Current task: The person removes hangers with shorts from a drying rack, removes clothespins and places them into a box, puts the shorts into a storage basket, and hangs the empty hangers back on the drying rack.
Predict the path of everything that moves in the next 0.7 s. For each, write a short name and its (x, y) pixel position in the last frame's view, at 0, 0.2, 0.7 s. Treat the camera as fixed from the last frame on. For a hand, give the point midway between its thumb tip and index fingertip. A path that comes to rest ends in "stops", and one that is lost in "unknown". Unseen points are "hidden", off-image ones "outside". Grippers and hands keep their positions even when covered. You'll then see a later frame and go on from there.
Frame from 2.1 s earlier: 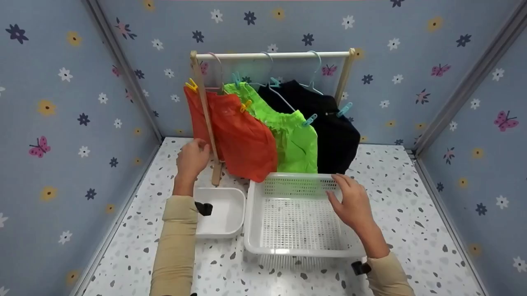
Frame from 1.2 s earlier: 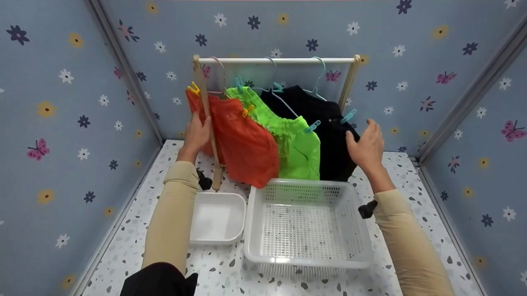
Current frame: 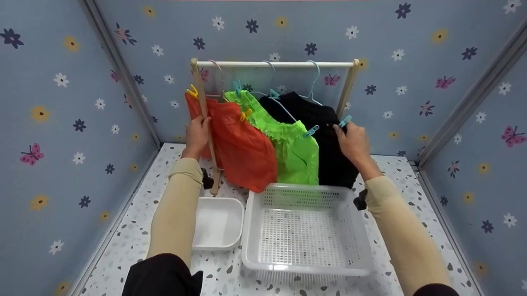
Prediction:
light teal wire hanger: (311, 95) (314, 92) (329, 74)
teal clothespin: (274, 94) (276, 92) (284, 74)
teal clothespin: (345, 122) (350, 119) (375, 106)
right hand: (333, 127) (337, 124) (362, 115)

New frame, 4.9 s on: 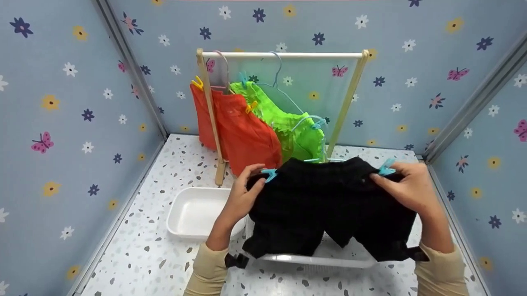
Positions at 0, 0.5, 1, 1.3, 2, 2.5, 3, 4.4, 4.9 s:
black shorts: (329, 206) (323, 211) (321, 215) (321, 217) (319, 220) (317, 221) (316, 221) (318, 220) (338, 219)
light teal wire hanger: (323, 157) (314, 166) (310, 172) (310, 175) (310, 183) (311, 182) (311, 182) (311, 179) (315, 180)
teal clothespin: (269, 174) (266, 184) (262, 186) (264, 189) (265, 197) (253, 195) (210, 192) hidden hidden
teal clothespin: (387, 168) (371, 175) (361, 181) (361, 185) (361, 192) (361, 193) (361, 193) (361, 192) (369, 191)
left hand: (259, 169) (261, 184) (259, 185) (259, 187) (257, 191) (242, 187) (209, 187) (207, 193) (220, 194)
right hand: (374, 176) (357, 182) (349, 188) (349, 192) (350, 198) (352, 199) (351, 199) (355, 196) (381, 190)

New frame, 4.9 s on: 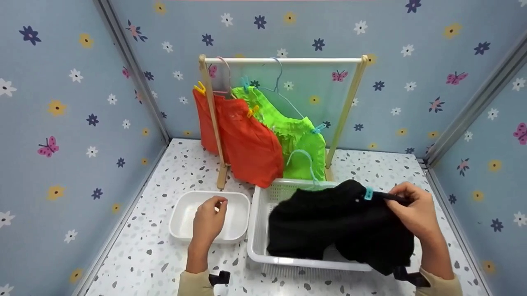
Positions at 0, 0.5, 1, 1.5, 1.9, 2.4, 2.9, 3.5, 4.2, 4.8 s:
black shorts: (339, 222) (340, 225) (324, 221) (319, 226) (319, 227) (320, 228) (320, 229) (321, 228) stops
light teal wire hanger: (315, 183) (303, 190) (283, 190) (241, 204) (240, 205) (241, 213) (241, 211) (246, 205) (243, 195) (275, 200)
teal clothespin: (369, 194) (344, 193) (318, 189) (295, 205) (294, 207) (297, 209) (295, 208) (293, 203) (274, 202) (238, 207)
left hand: (221, 197) (235, 196) (258, 193) (284, 196) (285, 197) (287, 200) (292, 203) (291, 198) (269, 198) (237, 204)
right hand: (382, 193) (369, 193) (346, 185) (328, 192) (327, 194) (328, 194) (326, 194) (330, 192) (340, 187) (348, 187)

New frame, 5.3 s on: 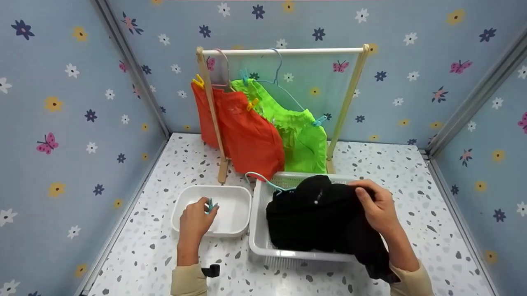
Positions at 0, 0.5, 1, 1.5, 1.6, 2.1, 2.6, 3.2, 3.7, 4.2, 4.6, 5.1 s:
black shorts: (324, 218) (324, 218) (324, 217) (325, 216) (325, 217) (325, 217) (324, 217) (325, 217) (325, 207) (322, 203) (316, 203) (310, 203)
light teal wire hanger: (280, 189) (282, 187) (284, 186) (286, 187) (286, 186) (289, 179) (301, 177) (300, 173) (300, 162) (299, 161) (294, 160) (288, 161)
teal clothespin: (210, 206) (200, 208) (201, 211) stops
left hand: (209, 201) (195, 206) (196, 206) (215, 194) (221, 193) (252, 198) (265, 196) (265, 190) (257, 173) (262, 167) (257, 170) (258, 172)
right hand: (346, 182) (349, 183) (350, 181) (350, 182) (350, 182) (349, 182) (346, 187) (355, 186) (365, 178) (374, 175) (365, 173) (357, 173)

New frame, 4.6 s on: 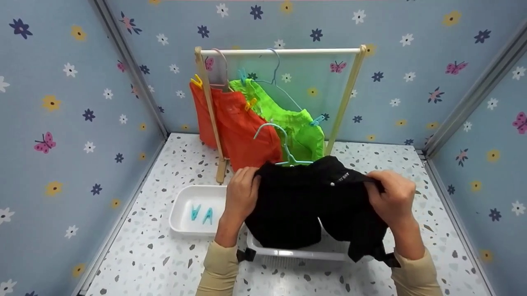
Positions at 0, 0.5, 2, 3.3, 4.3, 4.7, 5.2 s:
black shorts: (313, 201) (307, 202) (295, 207) (296, 211) (291, 218) (288, 217) (286, 216)
light teal wire hanger: (291, 160) (285, 161) (273, 165) (282, 171) (288, 183) (278, 175) (279, 174)
left hand: (255, 169) (256, 171) (248, 172) (255, 177) (257, 182) (250, 178) (252, 180)
right hand: (361, 172) (354, 172) (354, 181) (353, 191) (337, 207) (347, 205) (351, 208)

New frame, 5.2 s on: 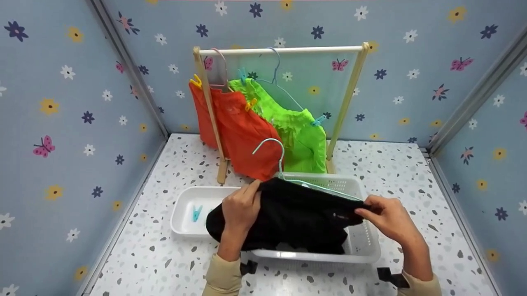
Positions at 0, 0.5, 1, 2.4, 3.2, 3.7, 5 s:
black shorts: (288, 219) (289, 221) (289, 222) (321, 221) (314, 221) (311, 220) (305, 220)
light teal wire hanger: (281, 176) (285, 176) (297, 177) (364, 180) (379, 181) (401, 185) (426, 155)
left hand: (254, 182) (257, 180) (269, 179) (327, 175) (310, 181) (299, 181) (217, 140)
right hand: (354, 209) (353, 206) (355, 188) (415, 211) (431, 217) (456, 224) (448, 210)

